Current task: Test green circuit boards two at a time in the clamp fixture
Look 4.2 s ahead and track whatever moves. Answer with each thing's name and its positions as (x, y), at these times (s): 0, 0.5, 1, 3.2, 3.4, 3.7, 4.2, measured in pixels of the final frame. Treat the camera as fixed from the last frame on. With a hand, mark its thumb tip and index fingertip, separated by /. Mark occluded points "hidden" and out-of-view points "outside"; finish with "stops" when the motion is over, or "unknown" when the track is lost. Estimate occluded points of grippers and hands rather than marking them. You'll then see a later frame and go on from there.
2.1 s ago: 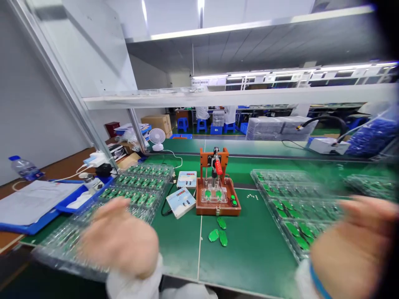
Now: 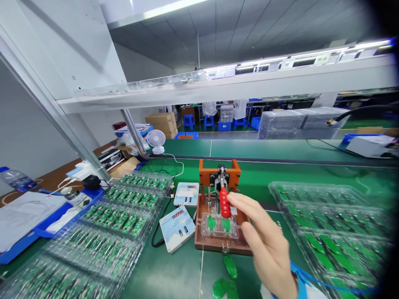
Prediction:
red-handled clamp lever: (224, 203) (235, 180) (220, 147) stops
green oval circuit board: (226, 224) (226, 224) (226, 224) (318, 206) hidden hidden hidden
right hand: (243, 226)/(230, 208) (226, 180)/(222, 162) (248, 179)/(243, 170) (307, 203)/(311, 204) (309, 197)/(314, 196) (300, 265)/(286, 244) outside/(230, 295)

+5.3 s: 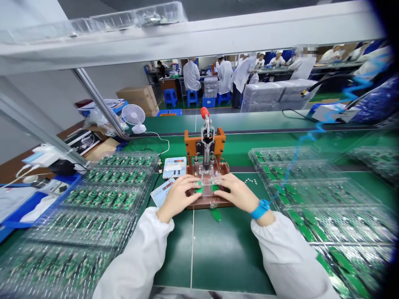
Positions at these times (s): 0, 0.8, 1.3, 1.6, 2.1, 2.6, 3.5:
red-handled clamp lever: (204, 113) (204, 113) (204, 113) (205, 104) (208, 157) stops
left hand: (199, 193)/(200, 188) (200, 194)/(201, 189) (215, 221)/(222, 218) (213, 219)/(220, 219) (214, 219)/(220, 220) (213, 222)/(217, 220) (179, 202)/(179, 174)
right hand: (215, 190)/(211, 183) (213, 192)/(212, 186) (220, 106)/(219, 101) (200, 87)/(194, 92) (215, 173)/(201, 164) (214, 179)/(205, 171) (215, 178)/(207, 170)

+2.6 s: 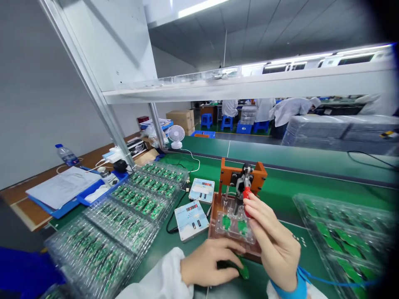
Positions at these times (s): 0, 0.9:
left hand: (240, 275)/(245, 274) (200, 229)/(205, 197)

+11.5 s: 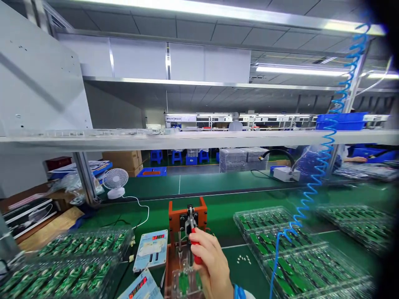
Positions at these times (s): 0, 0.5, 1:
red-handled clamp lever: (196, 248) (188, 183) (189, 186)
right hand: (198, 269)/(190, 250) (187, 174)/(179, 180) (212, 269)/(205, 262)

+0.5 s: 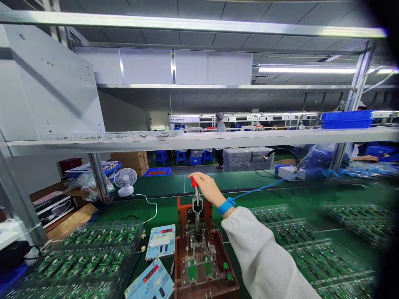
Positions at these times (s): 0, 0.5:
right hand: (194, 172)/(187, 178) (218, 258)/(212, 252)

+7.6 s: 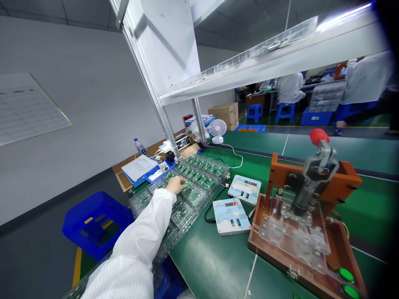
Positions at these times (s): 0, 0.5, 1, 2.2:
green oval circuit board: hidden (184, 186) (207, 208) hidden
left hand: (186, 186)/(186, 182) (184, 188)/(189, 183) (203, 209)/(208, 200) (262, 277)/(278, 285)

